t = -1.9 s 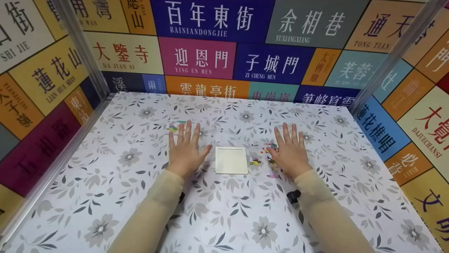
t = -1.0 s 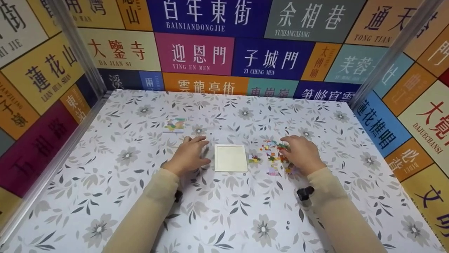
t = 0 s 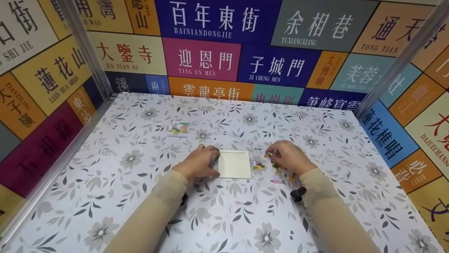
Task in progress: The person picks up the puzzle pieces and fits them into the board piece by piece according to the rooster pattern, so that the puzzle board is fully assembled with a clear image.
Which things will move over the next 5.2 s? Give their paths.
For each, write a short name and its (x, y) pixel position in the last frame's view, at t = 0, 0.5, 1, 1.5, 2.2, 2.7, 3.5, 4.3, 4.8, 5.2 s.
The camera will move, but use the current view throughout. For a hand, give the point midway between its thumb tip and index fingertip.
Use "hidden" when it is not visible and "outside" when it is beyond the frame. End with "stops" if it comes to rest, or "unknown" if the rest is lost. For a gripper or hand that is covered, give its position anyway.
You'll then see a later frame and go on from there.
yellow, orange and purple corner puzzle piece: (267, 155) (266, 154) (265, 154) (265, 154) (265, 154) (258, 155) (242, 155) (229, 158) (226, 158) (224, 156)
right hand: (273, 152) (270, 152) (270, 151) (270, 151) (268, 153) (262, 154) (248, 156) (236, 156) (233, 156) (231, 154)

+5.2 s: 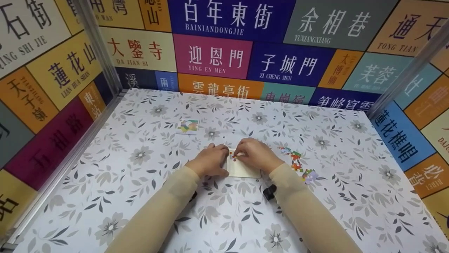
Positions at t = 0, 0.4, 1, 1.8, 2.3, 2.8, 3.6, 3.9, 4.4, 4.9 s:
right hand: (241, 153) (240, 152) (255, 155) (268, 156) (279, 152) (287, 149) (291, 149) (291, 149) (289, 150) (285, 150)

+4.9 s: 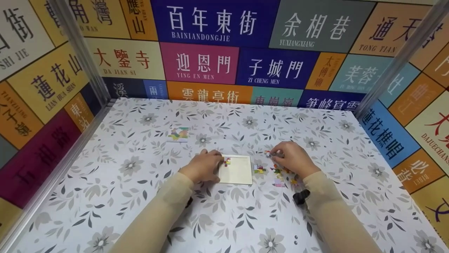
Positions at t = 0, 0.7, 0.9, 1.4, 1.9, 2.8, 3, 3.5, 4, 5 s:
light blue and red edge puzzle piece: (270, 153) (255, 155) (250, 156) (239, 157) (235, 160) stops
right hand: (276, 153) (262, 155) (257, 155) (247, 156) (241, 159) (239, 160) (239, 160) (241, 159) (251, 158) (271, 156)

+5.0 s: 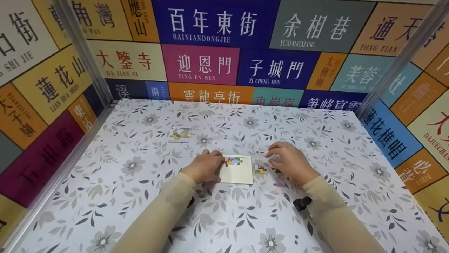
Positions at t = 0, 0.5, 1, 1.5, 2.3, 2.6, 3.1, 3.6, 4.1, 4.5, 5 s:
green and red corner puzzle piece: hidden hidden (289, 156) (289, 158) (289, 158) (289, 158) (288, 158) (284, 158) (281, 158) (276, 157) (269, 158)
right hand: (272, 156) (279, 153) (287, 154) (294, 156) (293, 157) (294, 157) (293, 157) (289, 156) (286, 156) (281, 156) (273, 157)

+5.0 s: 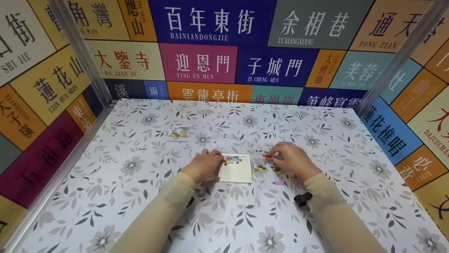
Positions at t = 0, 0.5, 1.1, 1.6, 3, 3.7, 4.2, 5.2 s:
green and red corner puzzle piece: (268, 157) (260, 156) (249, 158) (245, 159) stops
right hand: (272, 155) (265, 155) (255, 156) (251, 157) (248, 160) (248, 159) (248, 159) (260, 158)

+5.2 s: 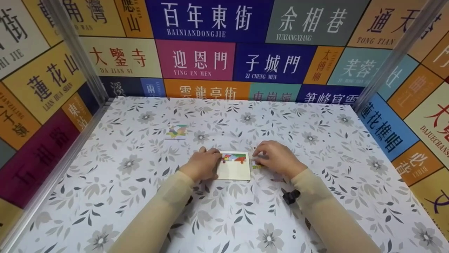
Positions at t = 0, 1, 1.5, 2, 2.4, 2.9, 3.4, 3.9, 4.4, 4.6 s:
yellow, green and purple puzzle piece: (257, 166) (257, 166) (257, 166) (258, 166) (258, 166) (258, 166) (258, 165) (256, 165) (251, 163) (247, 163)
right hand: (258, 155) (274, 155) (271, 160) (266, 162) (263, 163) (262, 162) (263, 161) (263, 161) (257, 161) (254, 161)

